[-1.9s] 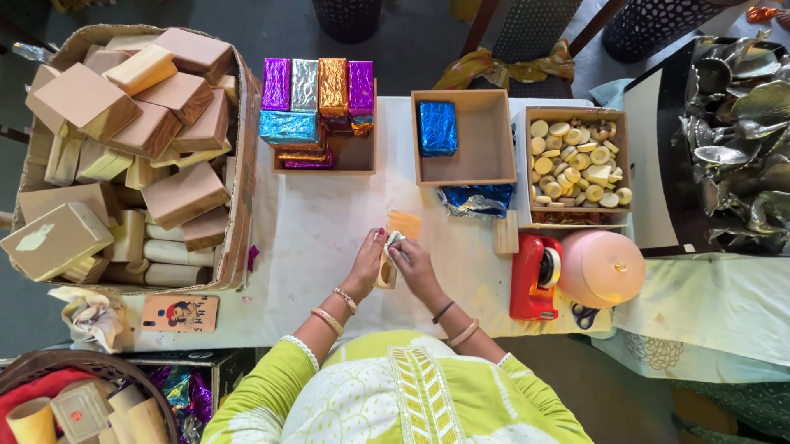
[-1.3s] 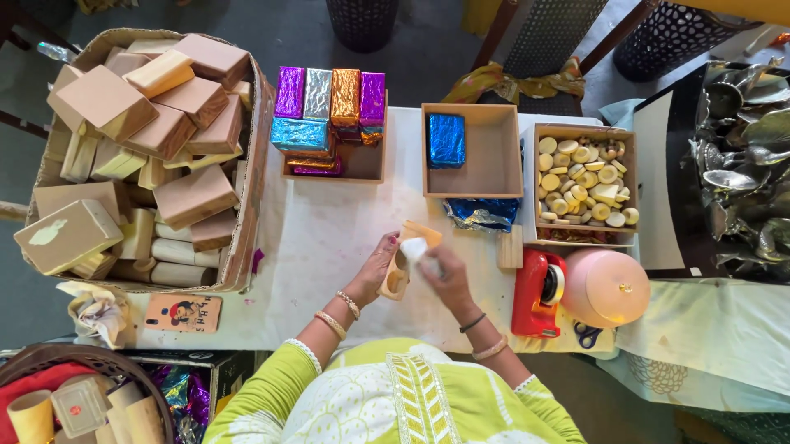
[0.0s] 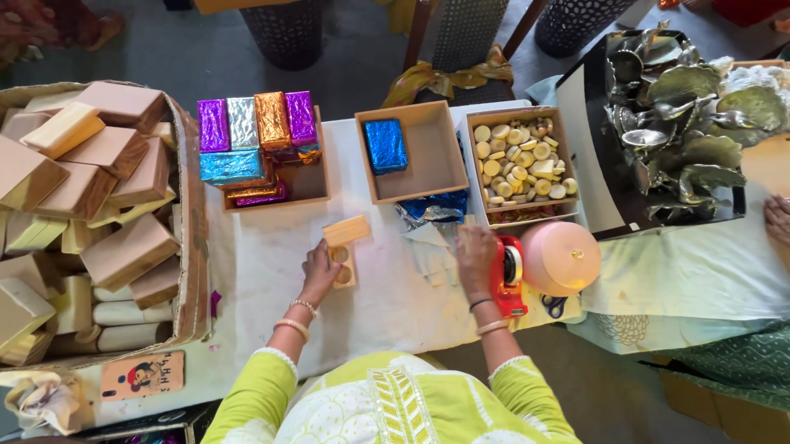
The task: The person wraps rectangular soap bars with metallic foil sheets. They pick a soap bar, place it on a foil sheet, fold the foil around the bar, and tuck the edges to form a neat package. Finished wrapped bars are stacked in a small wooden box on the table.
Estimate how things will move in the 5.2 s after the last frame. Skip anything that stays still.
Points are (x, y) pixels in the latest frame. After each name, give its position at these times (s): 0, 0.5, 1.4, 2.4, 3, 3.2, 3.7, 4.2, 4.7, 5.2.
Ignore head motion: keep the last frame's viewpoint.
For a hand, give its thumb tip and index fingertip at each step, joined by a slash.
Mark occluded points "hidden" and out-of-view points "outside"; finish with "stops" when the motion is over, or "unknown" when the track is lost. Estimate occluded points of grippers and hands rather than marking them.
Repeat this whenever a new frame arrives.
small wooden box with swivel lid: (342, 259) (340, 254) (340, 254) (340, 254) (340, 254) (340, 254) (331, 247) (323, 252) (317, 247) (291, 260)
left hand: (342, 266)/(327, 238) (331, 294)/(321, 262) (329, 298)/(325, 270) (322, 290)/(327, 275) (334, 282)/(332, 262) (328, 274)/(328, 261) (329, 282)/(325, 260) (336, 278)/(313, 249) (346, 265)/(316, 246) (236, 392)/(234, 386)
right hand: (457, 237)/(464, 228) (504, 189)/(506, 178) (486, 196)/(494, 191) (338, 253)/(333, 245) (337, 272)/(340, 266) (350, 258)/(353, 246) (341, 219)/(335, 196) (331, 260)/(340, 233) (366, 240)/(366, 231) (356, 253)/(356, 245)

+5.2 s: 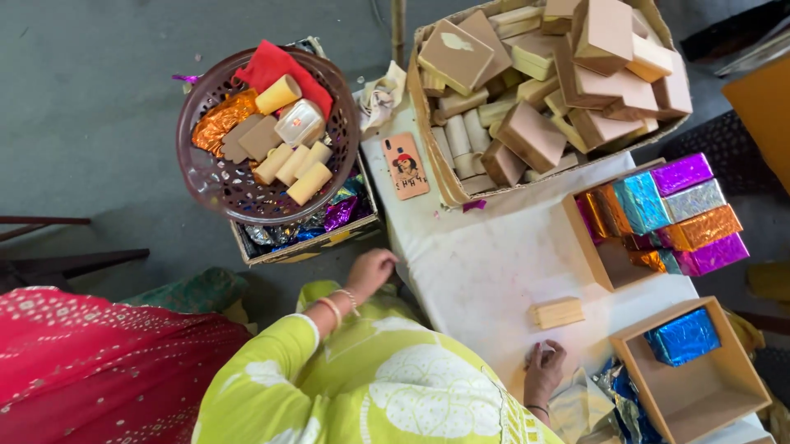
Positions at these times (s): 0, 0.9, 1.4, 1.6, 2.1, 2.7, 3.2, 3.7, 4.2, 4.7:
purple foil sheet: (339, 215) (341, 226) (353, 209) (356, 207) (355, 213) (353, 218) (367, 223) (374, 216) (380, 224) (405, 227)
left hand: (392, 265)/(396, 261) (331, 234)/(331, 226) (345, 231)/(340, 220) (348, 230)/(346, 215) (344, 218)/(346, 209) (353, 228)/(352, 224) (390, 270)/(388, 248) (367, 238)/(362, 228) (388, 263)/(392, 244) (369, 260)/(356, 234)
right hand: (537, 344)/(545, 342) (540, 349)/(551, 348) (540, 348)/(551, 346) (539, 348)/(551, 345) (534, 357)/(547, 356) (470, 280)/(474, 273) (397, 252)/(398, 243) (409, 249)/(411, 247) (409, 247)/(413, 233) (443, 239)/(440, 239)

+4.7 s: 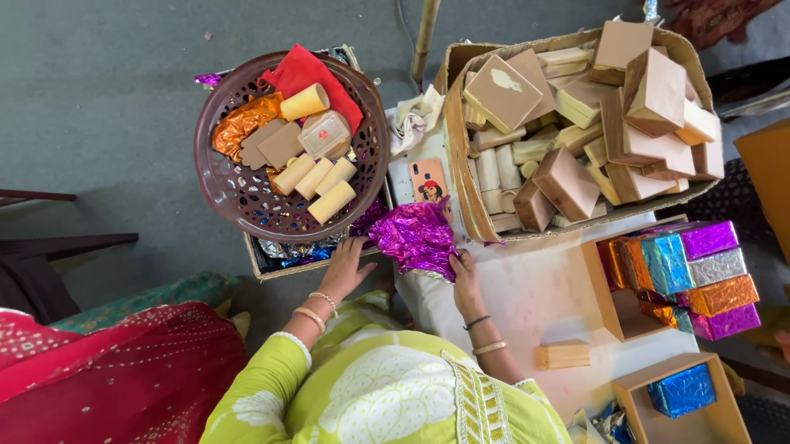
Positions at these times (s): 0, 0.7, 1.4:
purple foil sheet: (415, 237) (429, 268) (450, 292)
left hand: (374, 266)/(365, 237) (400, 275)/(404, 236) (450, 272)/(455, 275)
right hand: (451, 255)/(448, 254) (468, 288)/(460, 283) (485, 330)/(488, 318)

